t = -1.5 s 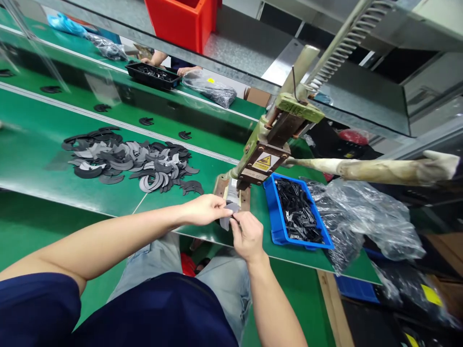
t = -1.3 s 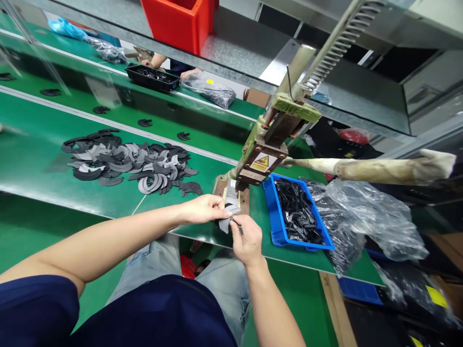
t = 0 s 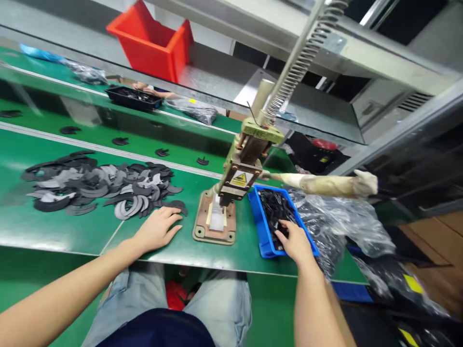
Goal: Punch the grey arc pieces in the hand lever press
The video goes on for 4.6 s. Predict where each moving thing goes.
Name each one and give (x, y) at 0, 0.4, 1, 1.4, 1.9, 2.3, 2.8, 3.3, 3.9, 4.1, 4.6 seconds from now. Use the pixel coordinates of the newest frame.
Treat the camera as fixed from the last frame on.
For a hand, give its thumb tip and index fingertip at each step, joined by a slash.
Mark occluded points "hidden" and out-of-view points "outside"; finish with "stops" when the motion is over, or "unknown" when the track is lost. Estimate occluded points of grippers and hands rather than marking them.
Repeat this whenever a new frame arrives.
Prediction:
press lever with taped handle: (326, 184) (326, 184) (326, 184) (326, 184) (326, 184) (326, 184) (311, 196) (270, 221) (269, 219) stops
black plastic clip: hidden hidden (292, 222) (216, 244) (212, 249) (208, 211) (218, 209) stops
grey arc piece: (177, 205) (177, 205) (177, 205) (177, 205) (177, 205) (177, 205) (177, 205) (177, 205) (183, 200) (182, 201) (188, 205)
left hand: (181, 225)/(183, 219) (182, 228)/(183, 221) (183, 225)/(185, 220) (207, 254)/(213, 240) (204, 257)/(211, 250) (205, 212)/(207, 212) (212, 211)/(216, 211) (211, 212)/(217, 212) (178, 203)/(180, 195) (178, 203)/(180, 196) (183, 203)/(190, 203)
right hand: (278, 231)/(281, 223) (277, 226)/(280, 219) (286, 222)/(284, 214) (220, 252)/(224, 231) (219, 257)/(219, 237) (305, 223)/(303, 201) (328, 208)/(314, 213) (259, 247)/(263, 258) (261, 246)/(266, 255) (261, 245)/(265, 254) (265, 245)/(265, 255)

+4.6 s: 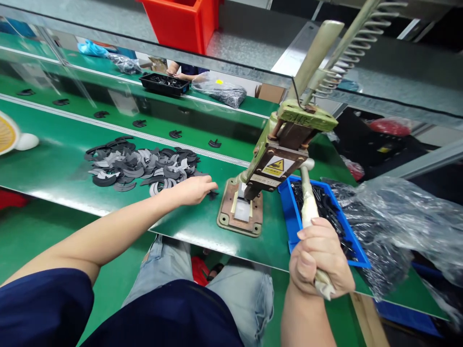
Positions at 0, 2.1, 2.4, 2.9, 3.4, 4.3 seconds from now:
grey arc piece: (213, 193) hidden (243, 196) stops
grey arc piece: hidden hidden hidden (211, 194) (218, 194) (236, 194)

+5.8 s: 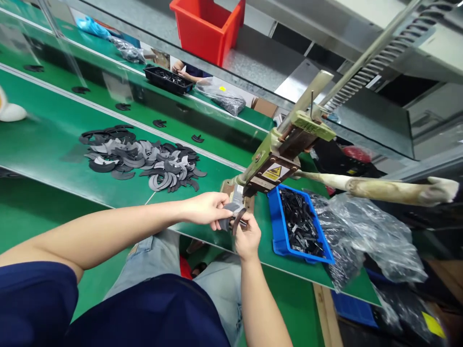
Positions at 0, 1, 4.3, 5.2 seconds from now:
grey arc piece: (236, 211) (234, 219) (216, 147) (216, 147)
grey arc piece: (231, 214) (232, 226) hidden hidden
black plastic clip: hidden hidden (284, 243) (245, 258)
left hand: (240, 215)/(228, 212) (239, 219)/(224, 217) (159, 234)/(149, 241) (246, 269)/(252, 265)
right hand: (233, 221)/(235, 210) (236, 231)/(234, 226) (287, 251)/(287, 241) (249, 263)/(255, 255)

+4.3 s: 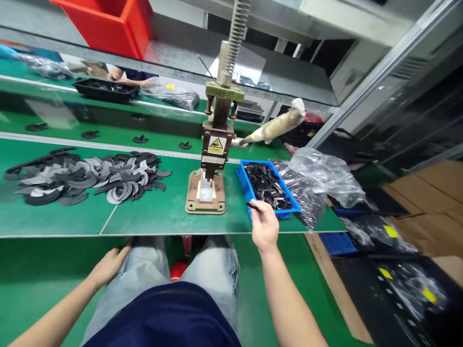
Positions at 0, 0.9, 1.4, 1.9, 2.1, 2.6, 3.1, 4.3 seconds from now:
press lever with taped handle: (273, 128) (273, 128) (273, 128) (273, 128) (273, 128) (258, 133) (242, 171) (243, 170)
black plastic clip: (252, 206) (228, 227) (223, 225) (195, 199) (196, 180) (202, 178) (199, 177) (203, 179)
left hand: (135, 243)/(129, 254) (215, 237)/(219, 232) (217, 238)/(218, 230) (203, 211)/(204, 205) (199, 184)/(196, 185) (203, 183)/(208, 185) (199, 182)/(203, 182) (186, 182)/(183, 183)
right hand: (253, 211)/(252, 202) (222, 233)/(224, 223) (230, 235)/(234, 226) (230, 214)/(230, 203) (268, 166)/(288, 146) (263, 136)/(272, 154) (239, 196)/(242, 205) (241, 195)/(243, 204)

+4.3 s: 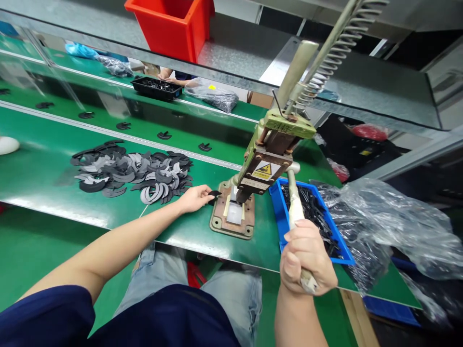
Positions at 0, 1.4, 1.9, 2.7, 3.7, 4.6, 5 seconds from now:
press lever with taped handle: (297, 218) (299, 220) (296, 214) (297, 214) (295, 216) (296, 214) (385, 168)
grey arc piece: (213, 195) hidden (233, 198) stops
grey arc piece: hidden hidden hidden (171, 166) (224, 195) (227, 200) (229, 203)
right hand: (289, 250)/(290, 262) (292, 249)/(287, 261) (289, 246)/(287, 258) (292, 248)/(288, 259) (294, 251)/(288, 260) (295, 253)/(288, 261) (409, 190)/(428, 141)

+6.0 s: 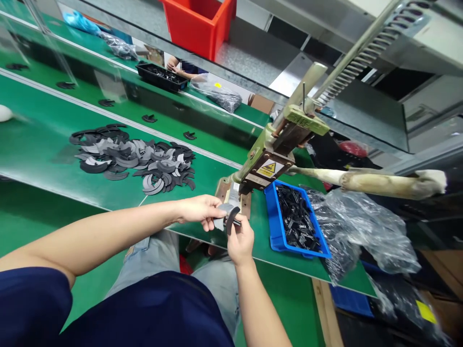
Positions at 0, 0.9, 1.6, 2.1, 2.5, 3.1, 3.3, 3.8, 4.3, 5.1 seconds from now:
black plastic clip: (231, 220) (211, 179) hidden hidden hidden hidden hidden hidden hidden hidden
grey arc piece: (229, 213) (210, 177) (226, 149) stops
grey arc piece: (224, 216) (207, 180) hidden hidden hidden hidden hidden hidden hidden hidden
black plastic clip: hidden hidden hidden hidden hidden hidden (294, 224) (300, 231) (236, 236) (231, 241)
left hand: (231, 215)/(220, 216) (210, 180)/(207, 181) (174, 186)/(171, 172) (183, 195)/(179, 179) (184, 195)/(184, 183) (186, 202)/(186, 190) (187, 202)/(186, 189) (198, 207)/(200, 195) (231, 241)/(238, 232) (231, 241)/(227, 240)
right hand: (229, 223)/(229, 219) (243, 239)/(243, 227) (291, 233)/(299, 224) unknown

